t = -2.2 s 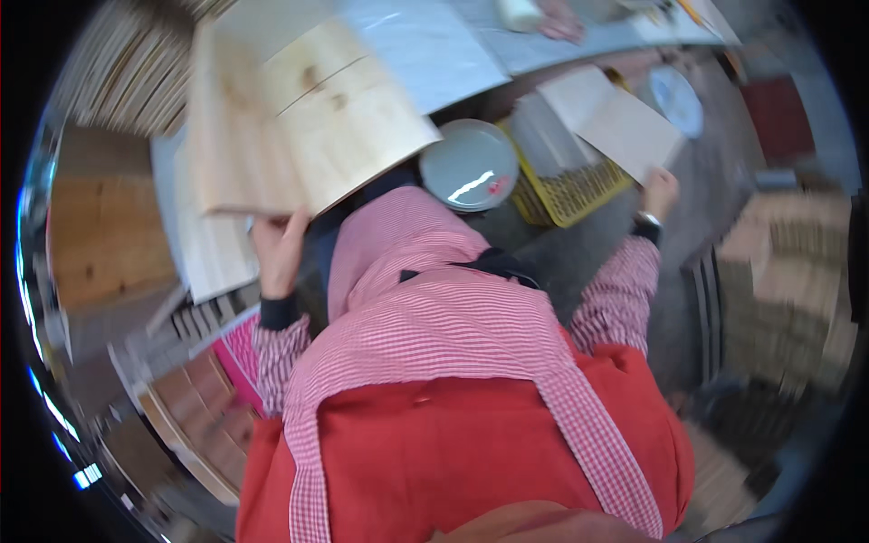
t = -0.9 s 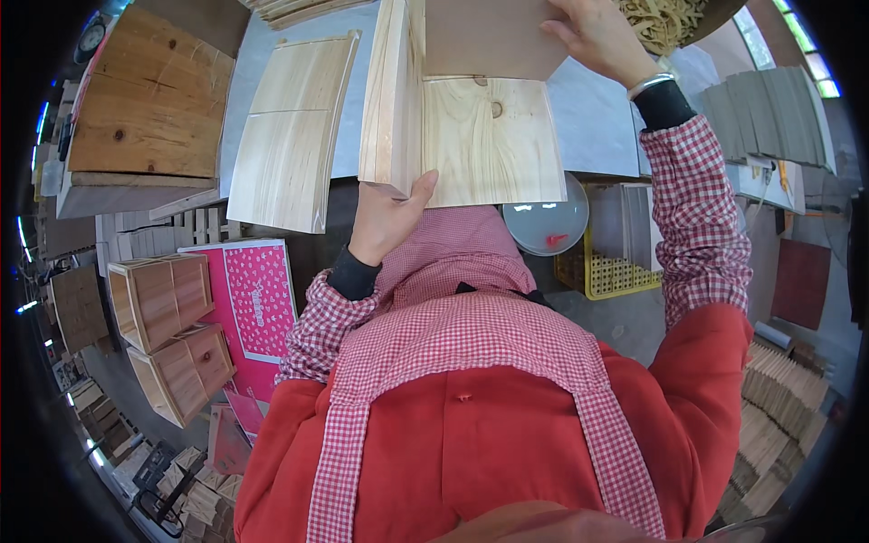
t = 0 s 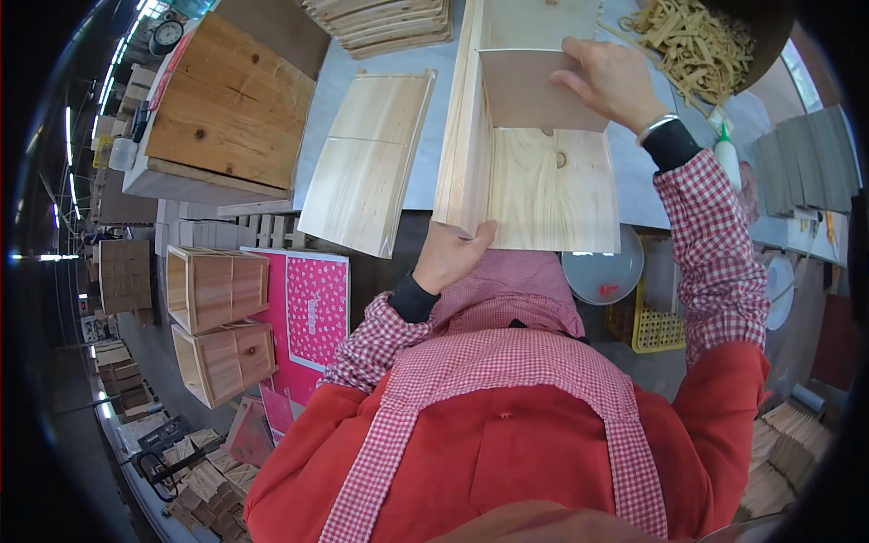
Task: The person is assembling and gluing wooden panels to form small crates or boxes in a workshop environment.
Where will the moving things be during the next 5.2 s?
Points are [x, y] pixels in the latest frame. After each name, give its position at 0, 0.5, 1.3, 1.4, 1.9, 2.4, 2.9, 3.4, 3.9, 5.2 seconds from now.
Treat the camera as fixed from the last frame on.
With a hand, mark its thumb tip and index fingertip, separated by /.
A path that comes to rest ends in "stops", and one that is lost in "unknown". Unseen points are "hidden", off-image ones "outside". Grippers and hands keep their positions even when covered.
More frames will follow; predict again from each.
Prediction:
partly built wooden box: [523, 149] [528, 133] [517, 142] [517, 142] [517, 142] [517, 142] [500, 136] [500, 140] [517, 144] [538, 148]
knotty grooved wooden panel: hidden hidden hidden hidden [815, 200] [717, 168] [675, 141] [659, 142] [640, 129] [651, 132]
right hand: [559, 74]/[576, 59] [555, 88]/[570, 72] [648, 165]/[663, 133] [623, 152]/[652, 98] [756, 251]/[739, 169] [702, 251]/[725, 231] [671, 223]/[685, 201] [657, 231]/[664, 220] [637, 244]/[641, 230] [643, 227]/[650, 210]

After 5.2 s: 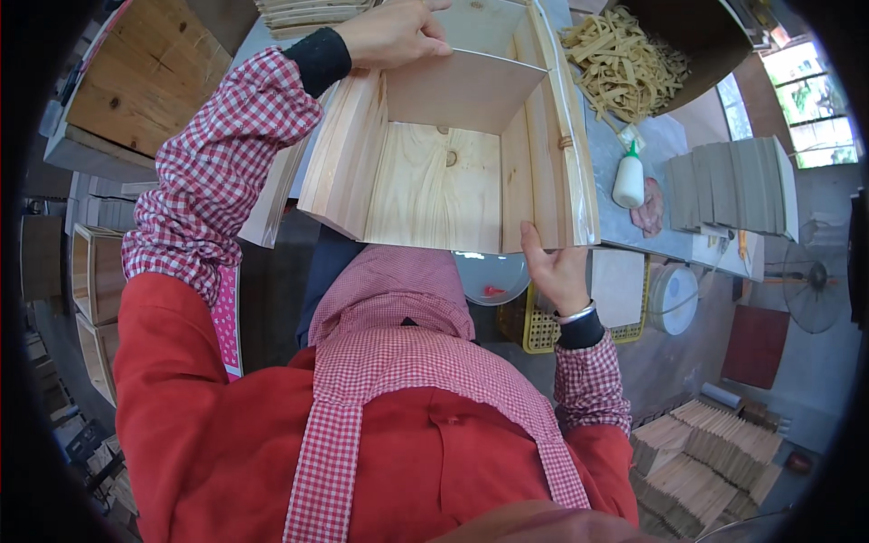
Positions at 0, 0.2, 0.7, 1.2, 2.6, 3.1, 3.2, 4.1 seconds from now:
partly built wooden box: [434, 143] [434, 144] [436, 149] [460, 141] [454, 173] [444, 167] [437, 160] [448, 155]
knotty grooved wooden panel: [550, 136] [552, 132] [552, 136] [548, 141] [508, 257] [502, 236] [496, 238] [511, 245]
pale framed wooden panel: [272, 197] [272, 197] [272, 197] [272, 197] [403, 81] [424, 92] [422, 94] [440, 91]
left hand: [442, 47]/[433, 43] [445, 48]/[436, 45] [459, 44]/[440, 49] [231, 145]/[221, 147] [425, 212]/[433, 157] [372, 191]/[358, 117] [372, 192]/[359, 120] [372, 188]/[363, 125]
right hand: [529, 224]/[538, 209] [529, 225]/[536, 207] [528, 225]/[540, 205] [535, 250]/[551, 218] [558, 177]/[528, 125] [545, 179]/[502, 126] [543, 185]/[498, 131] [538, 180]/[500, 131]

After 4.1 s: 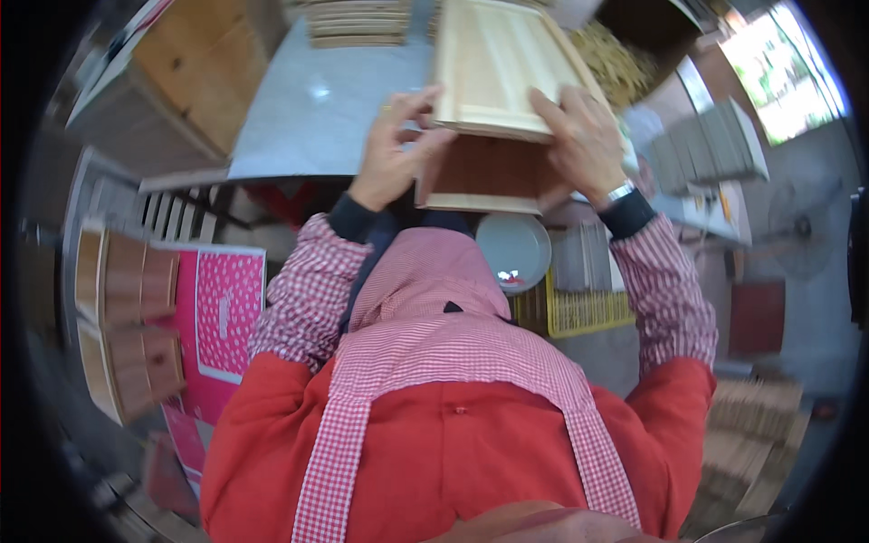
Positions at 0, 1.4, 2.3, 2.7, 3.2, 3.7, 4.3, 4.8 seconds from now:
knotty grooved wooden panel: [554, 183] [576, 187] [574, 181] stops
pale framed wooden panel: [505, 68] [528, 88] [513, 84] stops
tan rubber band: hidden hidden [611, 110] [662, 77] [503, 208] [496, 185] [477, 221] [397, 136]
left hand: [448, 141]/[445, 92] [410, 142]/[412, 95] [369, 139]/[349, 97] [387, 99]/[373, 31] [473, 236]/[448, 225] [369, 182]/[356, 177] [376, 225]/[396, 204] [382, 200]/[404, 173]
right hand: [566, 134]/[540, 98] [602, 169]/[607, 147] [612, 116]/[613, 116] [661, 67]/[661, 68] [560, 215]/[563, 206] [634, 186]/[635, 193] [566, 215]/[566, 209] [564, 187]/[566, 179]

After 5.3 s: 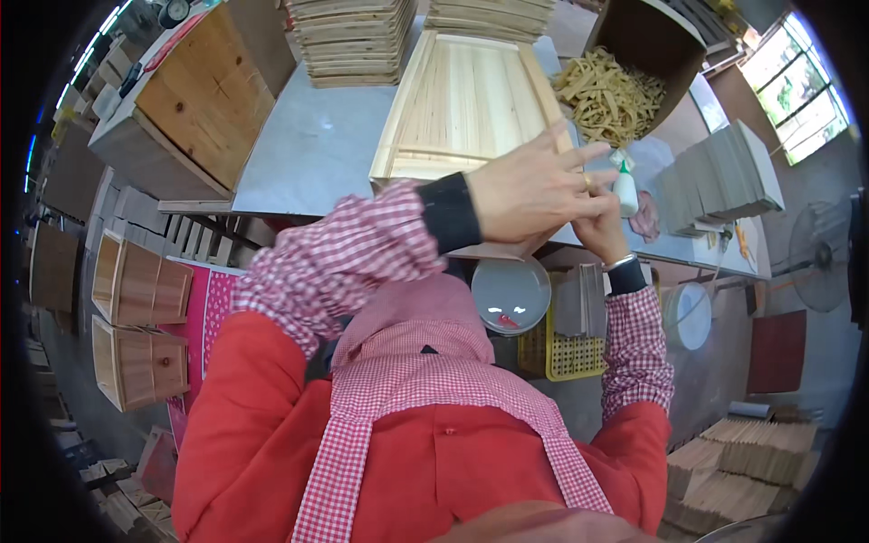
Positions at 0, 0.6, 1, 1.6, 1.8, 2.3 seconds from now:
partly built wooden box: [472, 136] [472, 136] [473, 140] [491, 144] [488, 151] [477, 154]
knotty grooved wooden panel: [535, 220] [522, 216] [511, 213] hidden hidden hidden
pale framed wooden panel: [470, 109] [470, 109] [472, 115] [486, 131] [488, 133] [486, 140]
tan rubber band: [455, 155] [475, 123] [461, 134] [461, 96] [489, 103] [489, 103]
left hand: [555, 211]/[597, 195] [578, 218]/[594, 207] [416, 206]/[402, 169] [402, 202]/[403, 169] [384, 199]/[395, 166] [367, 213]/[373, 175]
right hand: [568, 196]/[573, 189] [560, 129]/[565, 125] [523, 123]/[523, 111] [488, 82]/[497, 76] [590, 75]/[593, 69] [602, 131]/[606, 131]

